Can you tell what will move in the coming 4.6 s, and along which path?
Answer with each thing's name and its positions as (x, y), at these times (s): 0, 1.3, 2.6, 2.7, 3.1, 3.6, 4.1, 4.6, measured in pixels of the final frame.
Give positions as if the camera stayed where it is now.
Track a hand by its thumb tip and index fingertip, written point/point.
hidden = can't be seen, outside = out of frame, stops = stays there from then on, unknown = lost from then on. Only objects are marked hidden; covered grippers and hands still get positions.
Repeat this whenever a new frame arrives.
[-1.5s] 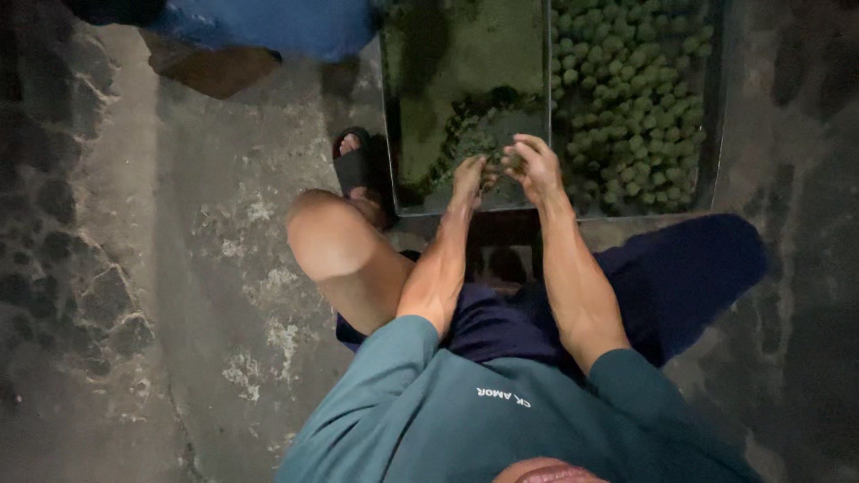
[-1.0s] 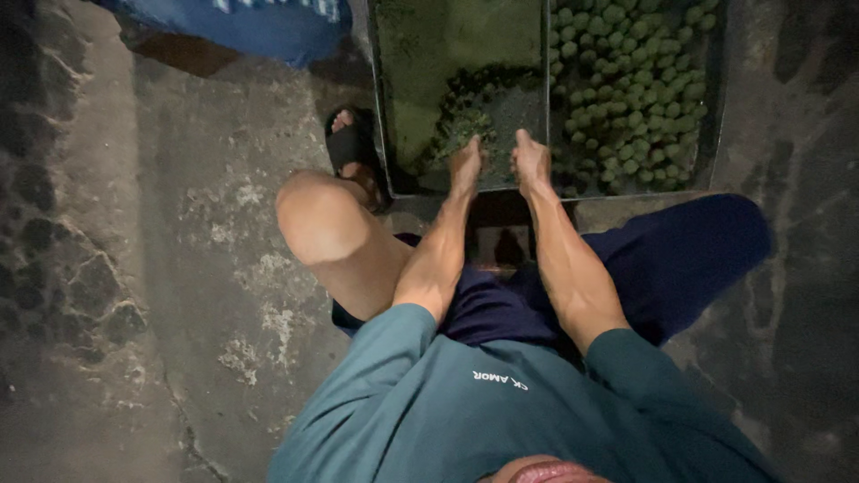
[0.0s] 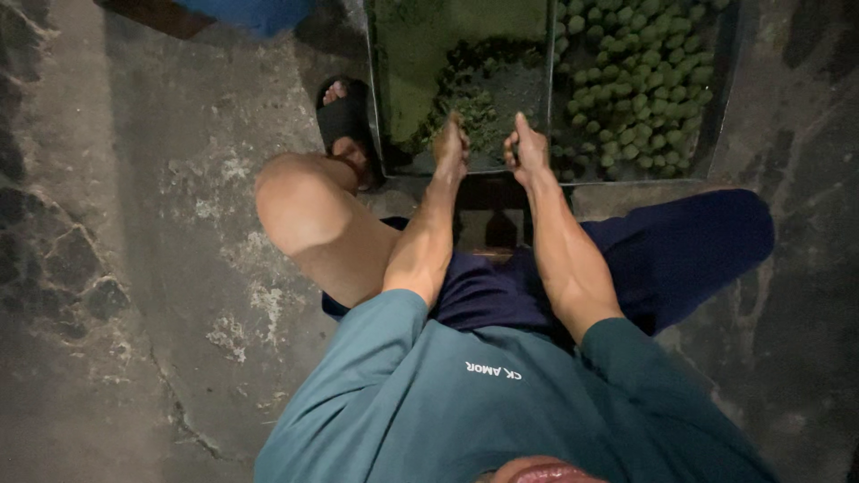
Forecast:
left hand: (453, 113)/(464, 133) (442, 111)/(457, 115) (518, 104)/(526, 106) (527, 108)/(534, 107) (443, 103)/(438, 92) (405, 63)/(432, 61) (417, 120)/(411, 122) (423, 128)/(400, 127)
right hand: (521, 117)/(513, 134) (520, 109)/(517, 135) (616, 141)/(595, 133) (620, 128)/(629, 121) outside (451, 85)/(458, 68) (469, 124)/(449, 96) (441, 114)/(432, 89)

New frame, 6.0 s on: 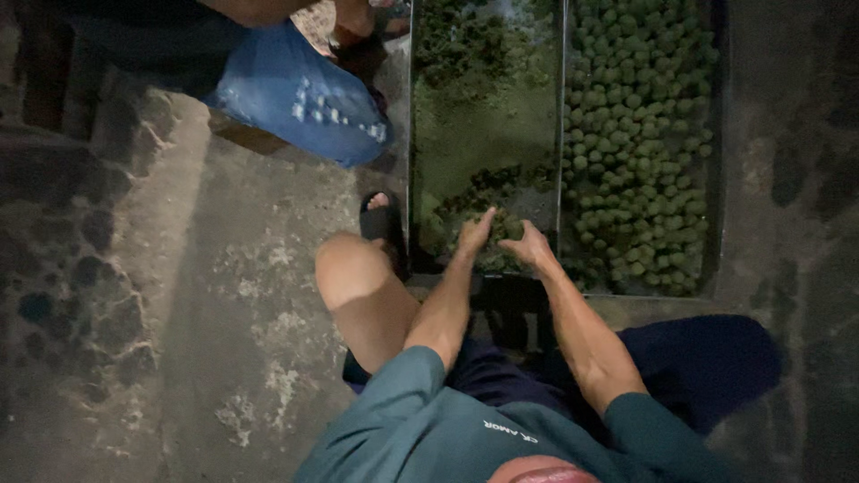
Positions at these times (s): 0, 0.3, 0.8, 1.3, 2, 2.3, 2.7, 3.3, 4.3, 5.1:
left hand: (493, 210)/(482, 223) (489, 222)/(474, 227) (499, 232)/(478, 228) (498, 230)/(494, 244) (495, 230)/(492, 238) (492, 230)/(488, 233) (489, 229)/(486, 237) (494, 223)/(496, 234) (485, 211)/(491, 228) (480, 229)/(489, 239)
right hand: (503, 242)/(526, 219) (514, 228)/(537, 220) (502, 241)/(522, 229) (503, 241)/(518, 230) (499, 230)/(517, 223) (503, 230)/(517, 230) (512, 222)/(519, 234) (513, 226)/(531, 239) (492, 244)/(493, 238) (544, 239)/(539, 234)

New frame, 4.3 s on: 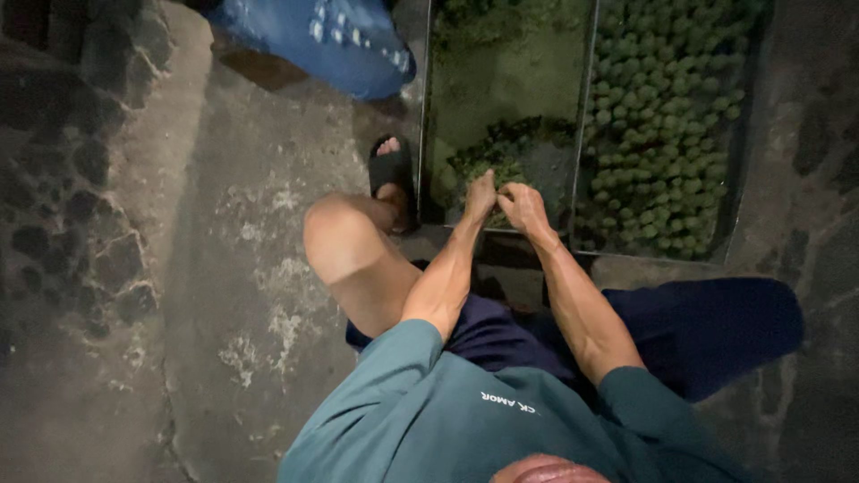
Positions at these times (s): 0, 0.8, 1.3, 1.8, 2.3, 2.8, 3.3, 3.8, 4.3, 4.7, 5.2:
green paste ball: hidden (489, 195) (480, 199) (479, 206) (474, 205) (474, 207) (478, 205) (480, 220) hidden hidden hidden
green paste ball: hidden (545, 203) (533, 214) (522, 222) hidden hidden hidden (525, 227) hidden hidden hidden
left hand: (492, 163)/(497, 181) (485, 181)/(494, 192) (475, 187)/(484, 191) (461, 191)/(475, 193) (458, 188)/(469, 194) (465, 177)/(467, 197) (467, 173)/(470, 195) (476, 185)/(479, 208) (546, 191)/(557, 179) (416, 175)/(426, 164) (444, 192)/(449, 187)
right hand: (496, 198)/(498, 191) (552, 195)/(547, 190) (539, 208)/(530, 202) (529, 210)/(519, 210) (525, 209)/(516, 211) (526, 189)/(520, 217) (533, 193)/(526, 212) (531, 209)/(520, 222) (560, 200)/(557, 175) (509, 219)/(505, 210) (521, 203)/(517, 187)

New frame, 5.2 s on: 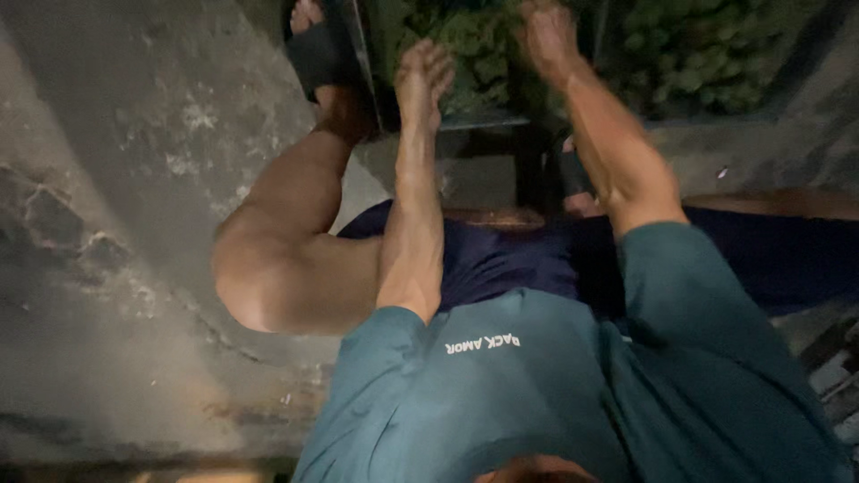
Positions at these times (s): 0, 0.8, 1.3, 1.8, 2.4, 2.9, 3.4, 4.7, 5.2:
green paste ball: hidden hidden hidden hidden (436, 63) (457, 63) (475, 55) (456, 44) (477, 44)
green paste ball: hidden (550, 34) hidden hidden (531, 58) (534, 61) (539, 57) (539, 44) (536, 58)
left hand: (418, 46)/(424, 26) (457, 40)/(455, 37) (481, 53)/(483, 44) (461, 38)/(472, 55) (413, 35)/(439, 40) (450, 39)/(465, 41) (457, 30)/(475, 27) (445, 23)/(463, 20) (454, 21)/(474, 25)
right hand: (533, 19)/outside (523, 55)/(529, 43) (505, 65)/(517, 44) (518, 43)/(508, 36) (534, 33)/(518, 31) (537, 43)/(520, 48) (547, 42)/(533, 36) (546, 28)/(536, 23) (555, 34)/(541, 45)

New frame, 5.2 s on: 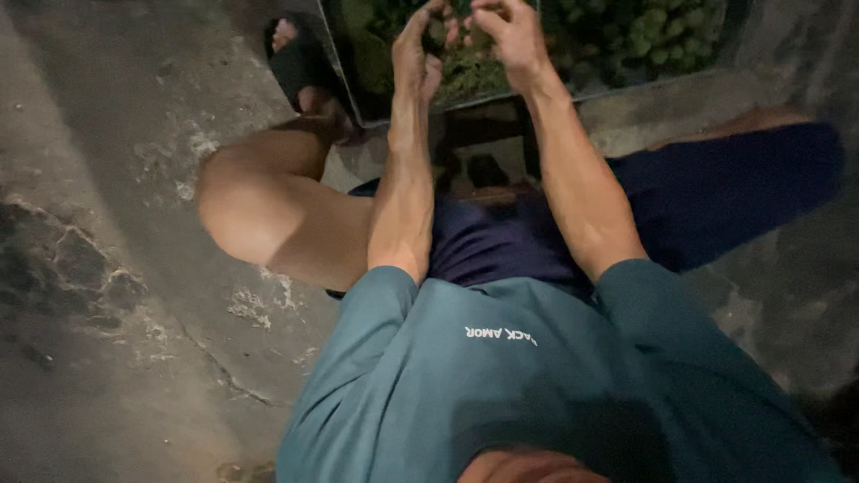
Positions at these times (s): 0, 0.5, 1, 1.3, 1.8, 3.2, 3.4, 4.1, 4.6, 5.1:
green paste ball: (435, 36) (432, 40) (431, 50) (426, 57) (419, 34) hidden hidden hidden hidden hidden
green paste ball: (483, 36) (486, 43) (497, 45) (504, 46) (505, 18) hidden hidden hidden hidden hidden
left hand: (411, 18)/(430, 20) (404, 21)/(425, 29) (408, 21)/(424, 41) (403, 27)/(426, 37) (398, 14)/(419, 5) (382, 33)/(392, 16) (355, 55)/(363, 37) (412, 64)/(421, 76) (403, 65)/(420, 79) (409, 74)/(424, 80)
right hand: (494, 11)/(487, 27) (495, 14)/(492, 36) (490, 2)/(491, 38) outside/(501, 29) outside/(496, 11) (477, 67)/(486, 45) (470, 88)/(466, 80) (439, 91)/(435, 75) (469, 56)/(468, 38) (462, 68)/(453, 55)

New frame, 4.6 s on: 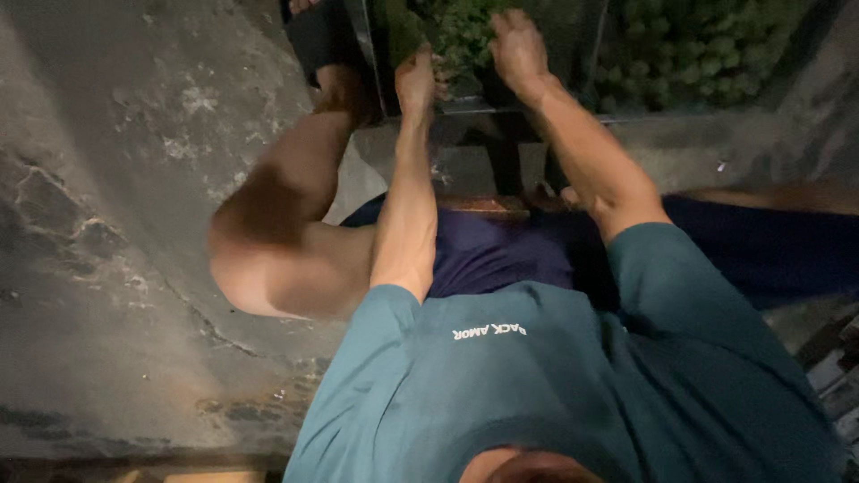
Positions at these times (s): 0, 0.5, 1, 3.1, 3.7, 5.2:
left hand: (423, 48)/(440, 65) (427, 58)/(443, 65) (455, 28)/(479, 38) (451, 18)/outside outside outside/(468, 9)
right hand: (495, 41)/(496, 19) (484, 50)/(476, 35) (468, 72)/(465, 54) unknown

